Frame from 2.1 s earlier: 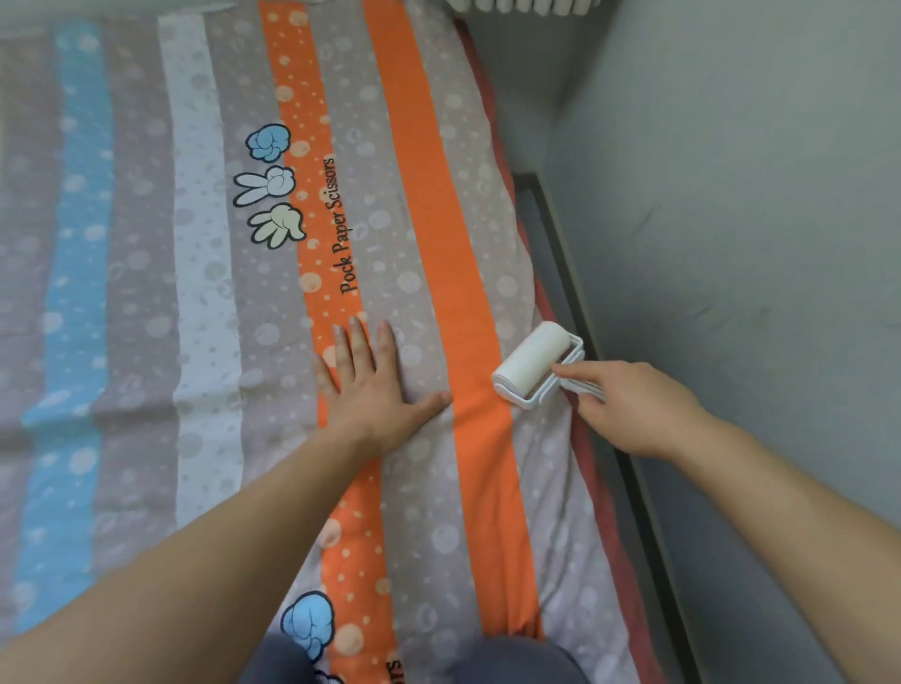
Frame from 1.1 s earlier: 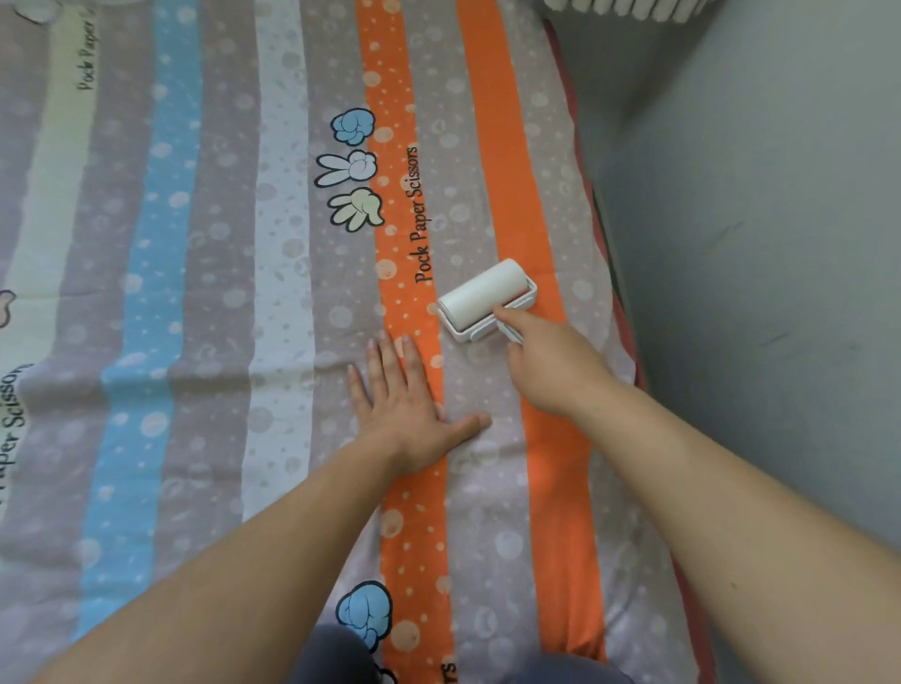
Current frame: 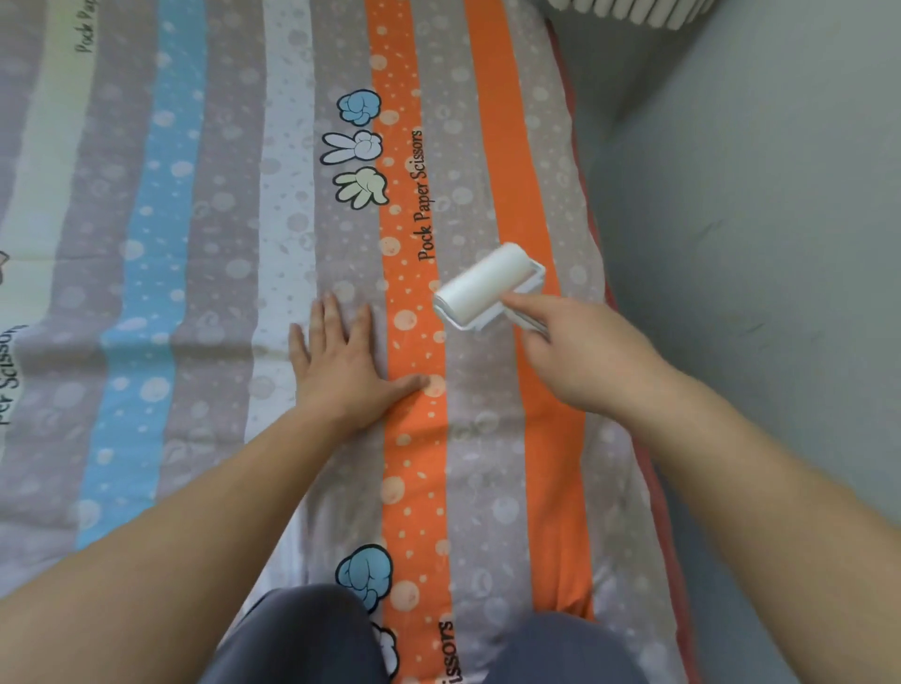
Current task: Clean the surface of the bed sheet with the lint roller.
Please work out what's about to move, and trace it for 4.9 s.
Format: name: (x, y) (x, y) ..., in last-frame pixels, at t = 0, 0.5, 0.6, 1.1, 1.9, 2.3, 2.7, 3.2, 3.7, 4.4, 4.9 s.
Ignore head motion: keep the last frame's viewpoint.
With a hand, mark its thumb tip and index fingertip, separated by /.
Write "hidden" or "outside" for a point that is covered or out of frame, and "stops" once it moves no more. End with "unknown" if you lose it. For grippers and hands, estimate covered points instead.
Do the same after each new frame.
white lint roller: (487, 288) (449, 313) (467, 332) (560, 425) (373, 292) (426, 363) (481, 425) (295, 259) (348, 326) (421, 436) (330, 325)
left hand: (429, 374)/(358, 295) (417, 383)/(340, 295) (417, 383)/(342, 295) (419, 380)/(342, 319) (326, 362)/(293, 307) (334, 352)/(292, 303) (322, 343)/(293, 302) (248, 325)/(231, 277) (255, 326)/(240, 279) (289, 396)/(270, 339) (238, 373)/(227, 329)
right hand: (532, 327)/(499, 285) (483, 349)/(456, 312) (503, 372)/(473, 331) (610, 454)/(560, 418) (394, 336)/(382, 298) (449, 410)/(429, 362) (532, 444)/(492, 420) (312, 308)/(304, 269) (368, 369)/(359, 323) (450, 478)/(427, 428) (370, 365)/(339, 323)

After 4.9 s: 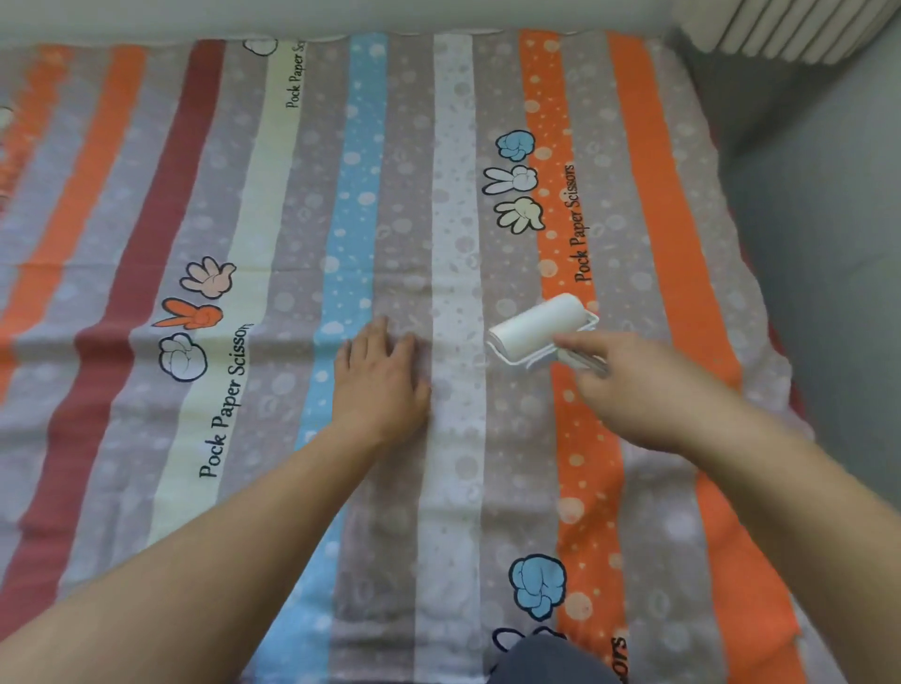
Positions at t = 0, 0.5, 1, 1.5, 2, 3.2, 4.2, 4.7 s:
white lint roller: (542, 331) (467, 353) (528, 446) (457, 324) (412, 323) (345, 279) (466, 474) (309, 291)
left hand: (423, 373)/(411, 335) (410, 384)/(381, 319) (420, 403)/(404, 349) (394, 381)/(378, 328) (358, 386)/(333, 332) (330, 383)/(307, 332) (327, 394)/(303, 344) (294, 386)/(277, 325)
right hand: (584, 368)/(547, 331) (487, 393)/(473, 353) (564, 490)/(535, 439) (499, 358)/(471, 322) (431, 357)/(423, 325) (362, 312)/(358, 282) (506, 512)/(478, 474) (325, 322)/(324, 291)

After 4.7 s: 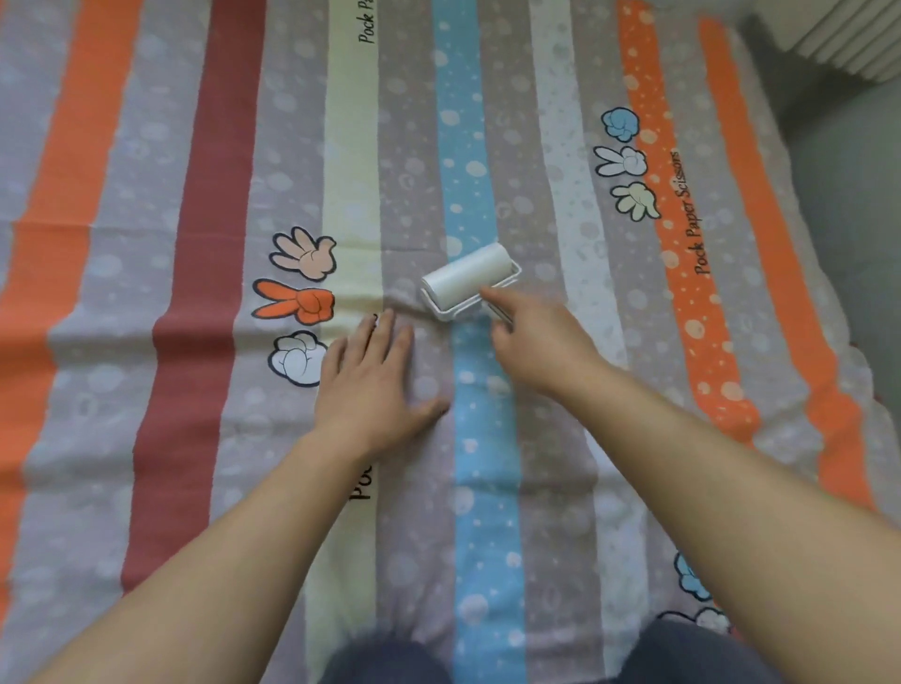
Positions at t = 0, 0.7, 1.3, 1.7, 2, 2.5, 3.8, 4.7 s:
white lint roller: (470, 281) (542, 374) (631, 486) (663, 454) (447, 314) (475, 401) (389, 365) (338, 339)
left hand: (445, 388)/(406, 316) (446, 388)/(400, 320) (450, 431)/(426, 372) (410, 429)/(392, 373) (389, 440)/(342, 348) (379, 413)/(344, 346) (309, 406)/(281, 334) (278, 424)/(213, 320)
right hand: (500, 318)/(481, 280) (578, 416)/(553, 368) (682, 537)/(638, 482) (722, 498)/(674, 462) (476, 365)/(458, 317) (511, 448)/(484, 400) (419, 413)/(401, 372) (386, 387)/(353, 341)

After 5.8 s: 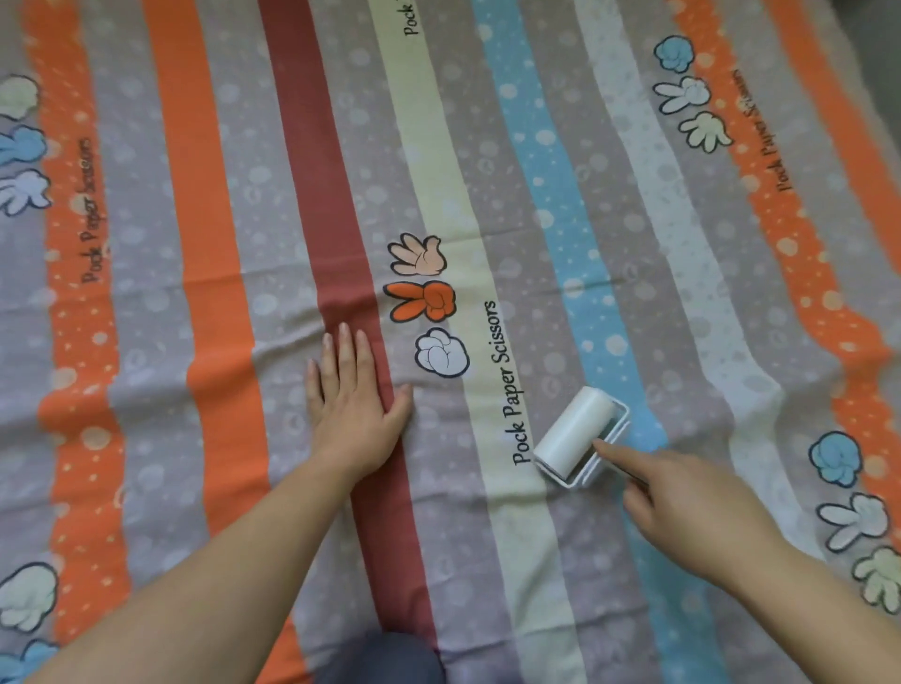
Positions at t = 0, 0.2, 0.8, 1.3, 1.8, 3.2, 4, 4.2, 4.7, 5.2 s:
white lint roller: (580, 437) (605, 451) (398, 326) (526, 454) (441, 408) (398, 440) (379, 476) (422, 516) (220, 373) (256, 383)
left hand: (404, 384)/(354, 331) (402, 387)/(358, 334) (380, 410)/(331, 360) (382, 409)/(331, 360) (356, 440)/(278, 365) (300, 441)/(230, 382) (280, 434)/(237, 382) (285, 449)/(237, 394) (218, 431)/(176, 377) (201, 434)/(168, 378)
right hand: (625, 476)/(589, 430) (663, 496)/(612, 455) (429, 368)/(404, 332) (570, 493)/(534, 447) (497, 453)/(454, 406) (454, 481)/(410, 442) (413, 517)/(388, 468) (464, 555)/(434, 508) (261, 408)/(238, 365) (282, 432)/(268, 386)

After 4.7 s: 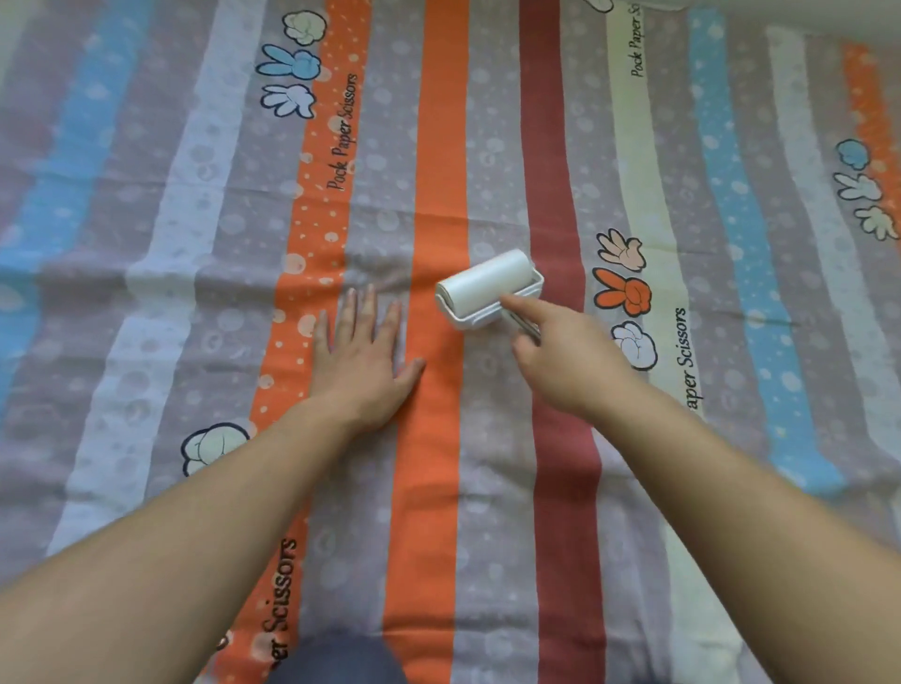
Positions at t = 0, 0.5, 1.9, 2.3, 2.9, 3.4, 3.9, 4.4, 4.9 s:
white lint roller: (489, 288) (490, 313) (436, 282) (432, 316) (511, 468) (392, 300) (415, 368) (475, 484) (307, 259)
left hand: (421, 352)/(392, 293) (410, 349)/(382, 292) (365, 363)/(337, 297) (359, 363)/(333, 294) (353, 372)/(326, 312) (339, 381)/(297, 305) (329, 371)/(298, 306) (314, 378)/(289, 306) (281, 363)/(243, 279)
right hand: (522, 329)/(500, 287) (512, 362)/(498, 319) (462, 326)/(447, 283) (450, 366)/(440, 323) (550, 525)/(522, 469) (418, 344)/(403, 303) (438, 417)/(422, 370) (517, 527)/(485, 476) (323, 296)/(321, 263)

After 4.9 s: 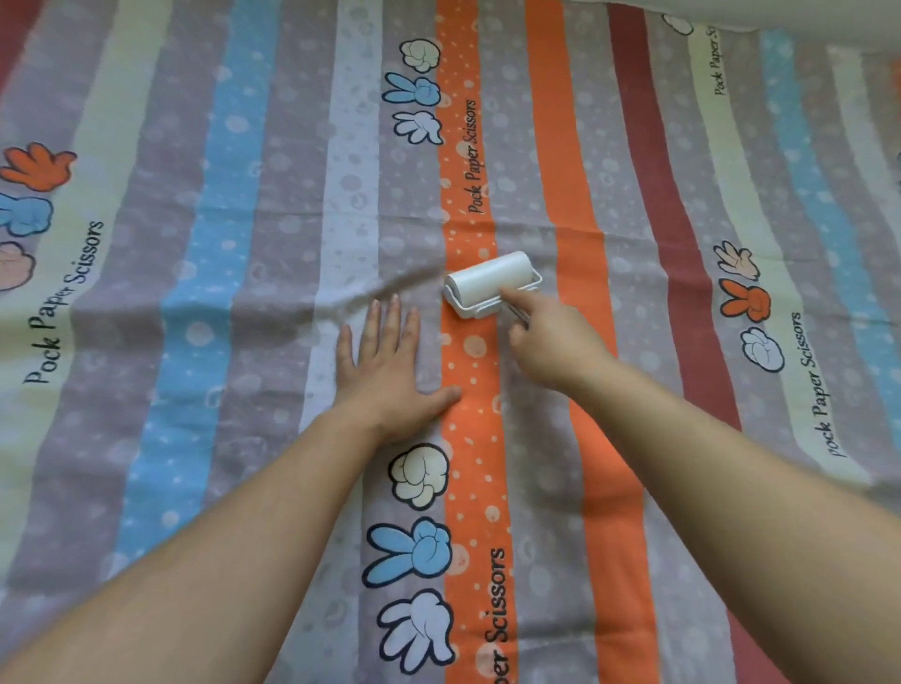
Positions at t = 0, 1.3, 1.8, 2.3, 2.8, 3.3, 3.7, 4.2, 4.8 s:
white lint roller: (491, 283) (622, 502) (467, 318) (465, 376) (558, 514) (348, 294) (376, 355) (463, 498) (266, 286)
left hand: (459, 383)/(409, 303) (413, 375)/(364, 308) (395, 379)/(342, 320) (376, 371)/(344, 319) (361, 394)/(331, 335) (302, 374)/(259, 321) (296, 369)/(266, 323) (274, 382)/(240, 333) (222, 367)/(185, 308)
right hand: (514, 318)/(498, 286) (681, 538)/(629, 491) (494, 362)/(476, 321) (491, 424)/(471, 378) (616, 555)/(571, 522) (374, 338)/(360, 297) (396, 400)/(385, 354) (507, 539)/(475, 496) (284, 333)/(278, 290)

